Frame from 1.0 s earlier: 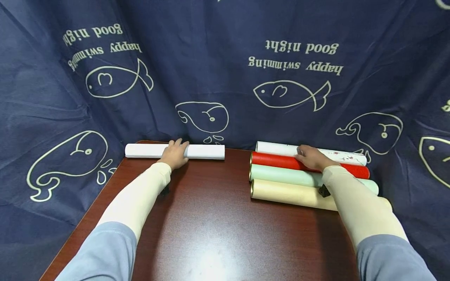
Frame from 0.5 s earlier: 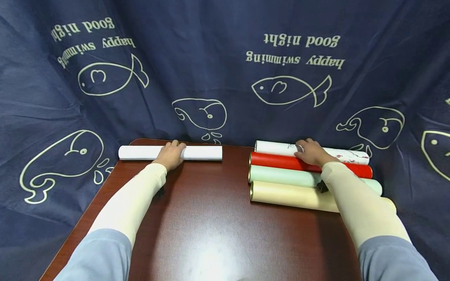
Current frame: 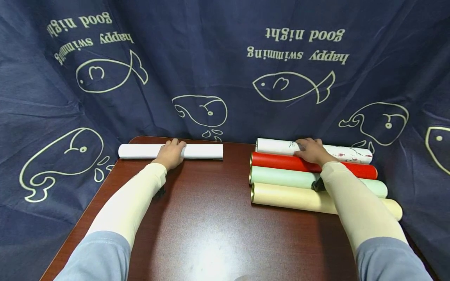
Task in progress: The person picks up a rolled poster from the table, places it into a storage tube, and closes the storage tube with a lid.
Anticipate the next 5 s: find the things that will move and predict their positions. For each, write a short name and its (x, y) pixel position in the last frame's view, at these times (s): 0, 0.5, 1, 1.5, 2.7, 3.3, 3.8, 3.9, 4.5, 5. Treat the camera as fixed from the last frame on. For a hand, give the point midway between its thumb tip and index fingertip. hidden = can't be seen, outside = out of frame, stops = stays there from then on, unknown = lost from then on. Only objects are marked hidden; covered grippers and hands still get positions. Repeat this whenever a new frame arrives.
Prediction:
rolled white poster: (171, 151) (171, 151) (171, 152) (171, 153) (170, 154) (154, 157) (137, 179) (140, 180) (160, 191) (174, 198)
white floral storage tube: (314, 151) (314, 152) (312, 150) (313, 152) (328, 163) (334, 211) (323, 211) (322, 211) (317, 203) (314, 204)
left hand: (187, 152) (186, 151) (186, 154) (186, 156) (188, 156) (176, 157) (162, 181) (163, 182) (181, 195) (193, 202)
right hand: (300, 147) (299, 149) (297, 148) (295, 152) (306, 161) (311, 204) (298, 207) (297, 207) (300, 202) (296, 205)

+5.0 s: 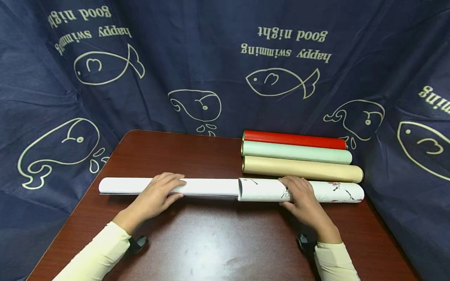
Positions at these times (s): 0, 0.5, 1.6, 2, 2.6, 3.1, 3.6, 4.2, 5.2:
rolled white poster: (171, 187) (180, 188) (186, 190) (188, 193) (194, 194) (196, 198) (204, 196) (213, 195) (228, 195)
left hand: (189, 190) (203, 190) (236, 197) (240, 198) (218, 199) (191, 202) (203, 200) (226, 199) (234, 201)

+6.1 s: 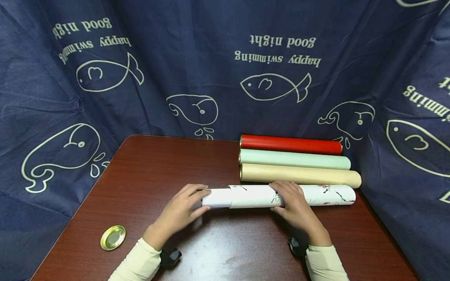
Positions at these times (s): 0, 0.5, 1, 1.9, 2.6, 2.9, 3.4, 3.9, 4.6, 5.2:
rolled white poster: (215, 197) (227, 198) hidden hidden hidden hidden hidden hidden hidden hidden
round gold metal lid: (112, 237) (112, 237) (112, 237) (112, 237) (112, 240) (113, 239) (121, 232) (176, 213) (225, 198) (229, 198)
left hand: (215, 201) (231, 200) (229, 208) (144, 215) (126, 243) (125, 241) (134, 234) (183, 215) (230, 200) (236, 201)

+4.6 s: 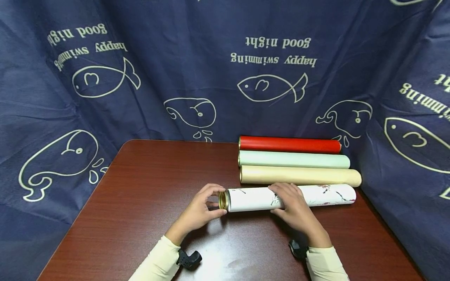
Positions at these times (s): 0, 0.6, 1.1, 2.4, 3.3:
white floral storage tube: (292, 197) (294, 197) (293, 198) (299, 200) (305, 186)
round gold metal lid: (224, 201) (227, 201) (227, 202) (236, 203) (243, 188)
left hand: (229, 203) (235, 203) (234, 204) (242, 203) (214, 207)
right hand: (275, 201) (275, 201) (273, 201) (278, 203) (282, 189)

